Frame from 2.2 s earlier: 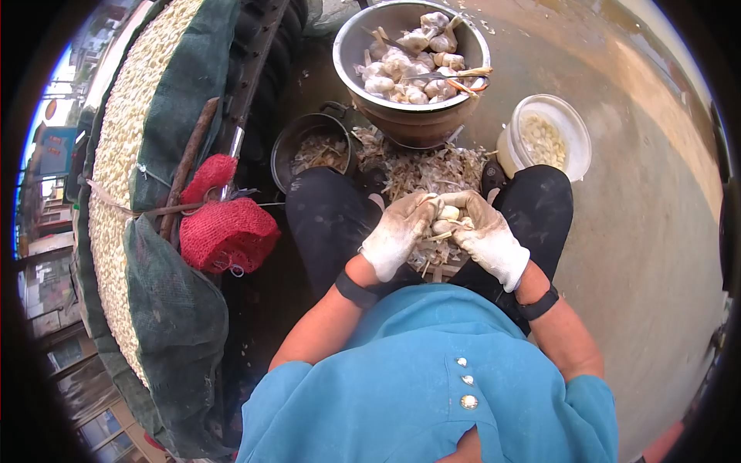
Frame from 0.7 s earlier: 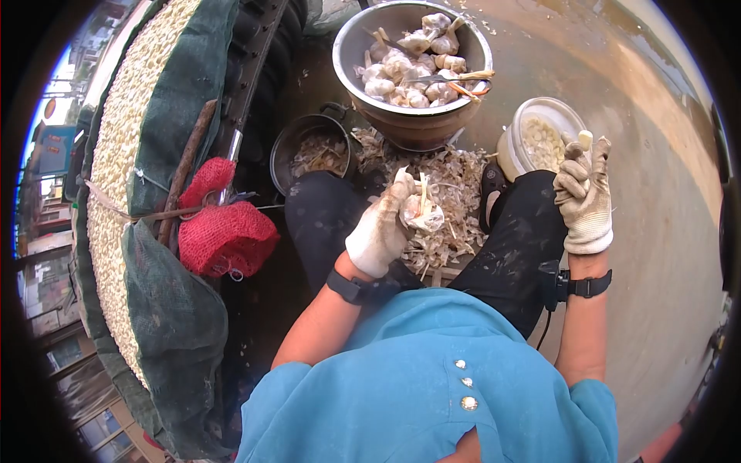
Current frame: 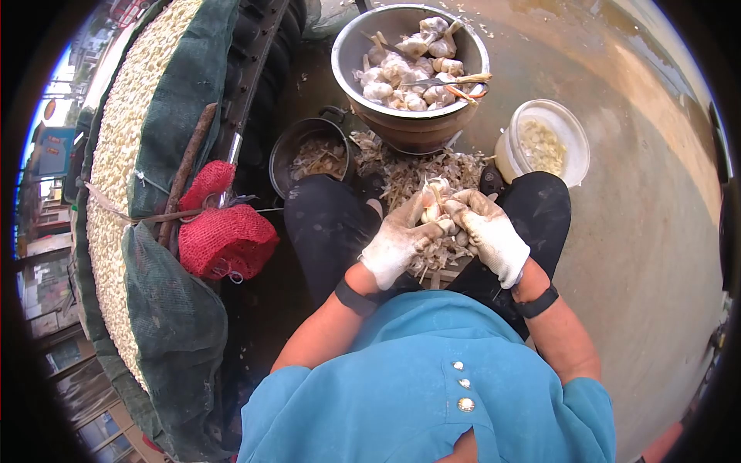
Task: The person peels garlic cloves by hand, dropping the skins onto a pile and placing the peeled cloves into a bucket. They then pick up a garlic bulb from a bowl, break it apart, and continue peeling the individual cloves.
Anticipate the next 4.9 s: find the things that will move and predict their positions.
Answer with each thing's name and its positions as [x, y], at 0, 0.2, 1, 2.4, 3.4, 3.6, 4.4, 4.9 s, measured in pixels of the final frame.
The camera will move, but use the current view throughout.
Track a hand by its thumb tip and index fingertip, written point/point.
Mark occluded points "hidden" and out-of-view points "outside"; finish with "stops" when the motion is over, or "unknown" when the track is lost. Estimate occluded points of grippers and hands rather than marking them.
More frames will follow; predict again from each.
garlic bulb with stem: [434, 211] [434, 214] [449, 219] [447, 242] [450, 223] [447, 220] [456, 221] [453, 224]
handful of garlic cloves: hidden hidden hidden [481, 281] hidden hidden [476, 261] [480, 260]
left hand: [448, 223]/[447, 194] [452, 231]/[450, 205] [454, 244]/[453, 215] [461, 262]/[459, 235] [453, 234]/[460, 222] [454, 230]/[459, 218] [470, 226]/[470, 225] [455, 228]/[458, 220]
right hand: [454, 205]/[446, 206] [454, 220]/[443, 219] [452, 224]/[440, 222] [475, 253]/[458, 249] [462, 240]/[459, 238] [459, 237]/[462, 232] [482, 229]/[469, 227] [489, 223]/[467, 229]

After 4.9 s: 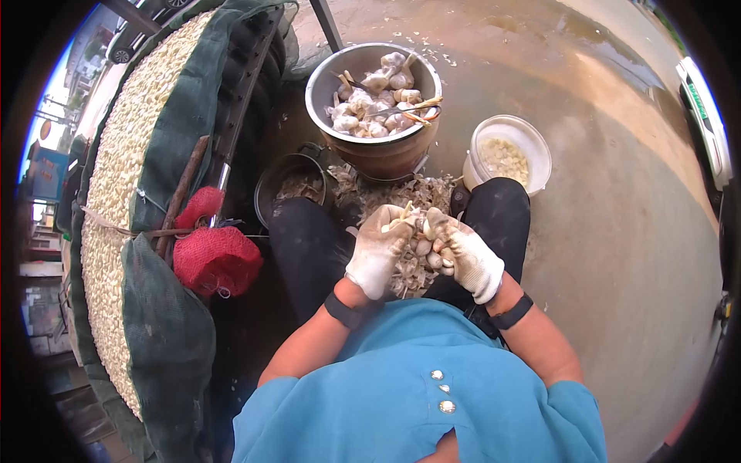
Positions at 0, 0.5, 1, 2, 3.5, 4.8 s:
garlic bulb with stem: [406, 222] [399, 227] [412, 239] [403, 224] [403, 234] [401, 234]
left hand: [408, 225]/[411, 218] [406, 229]/[412, 221] [419, 248]/[416, 237] [401, 221]/[410, 230] [411, 247]/[406, 230] [418, 245]/[411, 239]
right hand: [438, 217]/[420, 226] [441, 212]/[428, 229] [427, 216]/[416, 227] [428, 222]/[419, 235] [394, 241]/[408, 232] [425, 225]/[420, 229]

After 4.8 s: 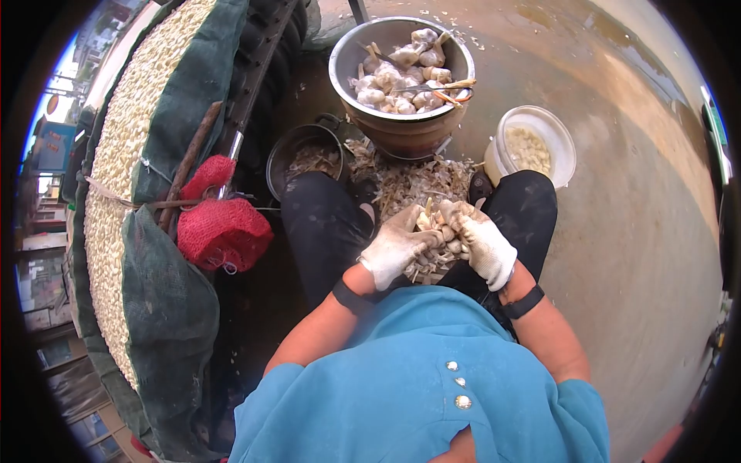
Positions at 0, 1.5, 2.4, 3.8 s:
left hand: [446, 234]/[438, 227] [435, 236]/[433, 226] [434, 221]/[442, 223] [436, 224]/[429, 225]
right hand: [453, 213]/[447, 216] [448, 215]/[442, 226] [453, 219]/[441, 232] [436, 231]/[432, 228]

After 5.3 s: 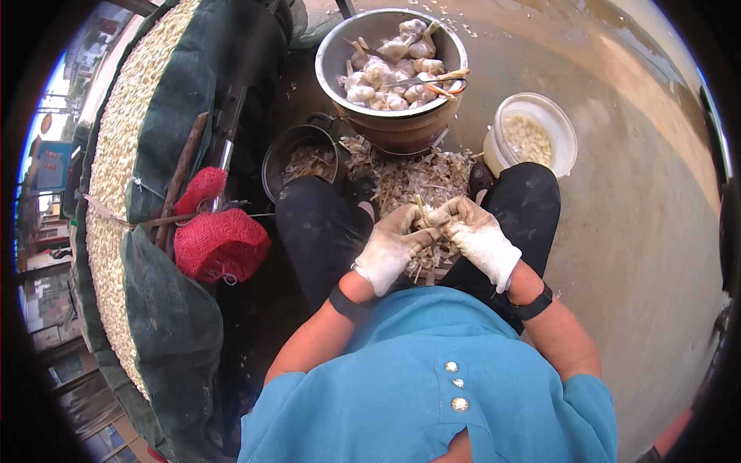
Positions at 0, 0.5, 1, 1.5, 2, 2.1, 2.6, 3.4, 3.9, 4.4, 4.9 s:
garlic bulb with stem: [425, 222] [425, 219] [429, 225] [428, 228] [419, 221] [420, 220] [415, 222] [420, 226] [424, 229] [397, 220] [365, 204]
handful of garlic cloves: hidden hidden [451, 249] [449, 247] [449, 247] [448, 247] [447, 246] [443, 254] [452, 257] [455, 246] [386, 193]
scrap of garlic husk: hidden hidden hidden hidden hidden hidden hidden hidden hidden [447, 210] [311, 146]
left hand: [435, 232]/[433, 226] [432, 235]/[432, 224] [439, 237]/[439, 230] [430, 236]/[433, 230] [421, 231]/[423, 224] [423, 230]/[423, 224] [418, 230]/[424, 225] [426, 227]/[433, 229] [426, 239]/[432, 233] [403, 235]/[414, 228] [375, 206]/[385, 203]
right hand: [436, 220]/[436, 219] [425, 222]/[436, 225] [443, 215]/[437, 227] [442, 217]/[436, 229] [433, 225]/[437, 227] [433, 226]/[442, 228] [443, 210]/[436, 227] [444, 224]/[430, 233] [447, 219]/[435, 233] [456, 208]/[443, 222] [377, 147]/[364, 154]

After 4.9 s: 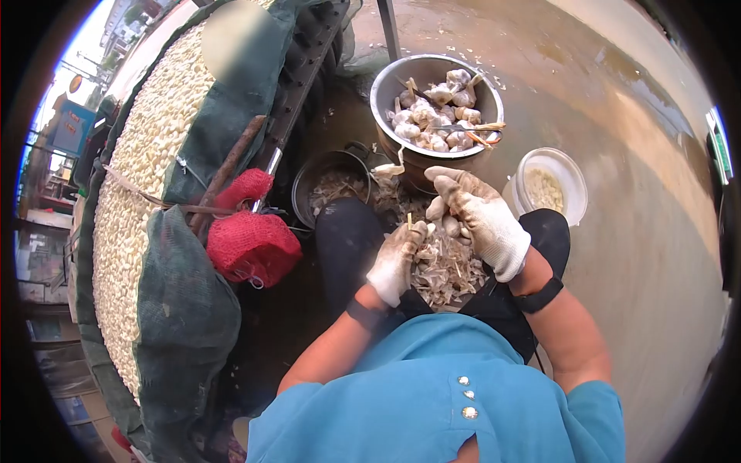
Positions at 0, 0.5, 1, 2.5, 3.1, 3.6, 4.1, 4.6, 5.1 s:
garlic bulb with stem: [411, 230] [420, 224] [431, 230] [439, 240] [440, 237] [439, 237] [442, 236] [446, 236] [441, 239]
handful of garlic cloves: [447, 219] [444, 245] [452, 255] hidden hidden hidden [470, 267] [472, 271] [479, 258]
left hand: [422, 233]/[427, 232] [423, 223]/[443, 224] [433, 229]/[449, 231] [448, 243]/[455, 249] [451, 242]/[456, 243] [454, 247]/[459, 245] [446, 239]/[459, 242] stops
right hand: [447, 179]/[432, 184] [439, 220]/[436, 228] [446, 234]/[443, 236] [457, 250]/[458, 246] [468, 243]/[461, 244] [459, 249]/[459, 242] [464, 239]/[459, 238] [462, 241]/[457, 243] [483, 230]/[477, 242]

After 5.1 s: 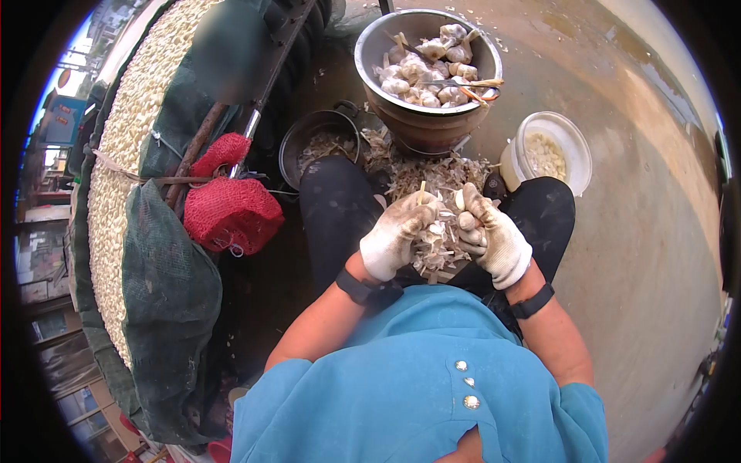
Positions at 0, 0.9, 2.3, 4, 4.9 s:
garlic bulb with stem: [424, 201] [436, 199] [309, 133] hidden hidden
handful of garlic cloves: [469, 225] [462, 241] [473, 223] [431, 180] [400, 112]
left hand: [431, 203]/[444, 207] [445, 207]/[450, 208] [288, 126]/[302, 125] [440, 177]/[449, 164] [400, 93]/[410, 104]
right hand: [474, 193]/[467, 207] [460, 207]/[452, 213] [492, 178]/[457, 199] [438, 161]/[434, 149] [420, 52]/[425, 39]

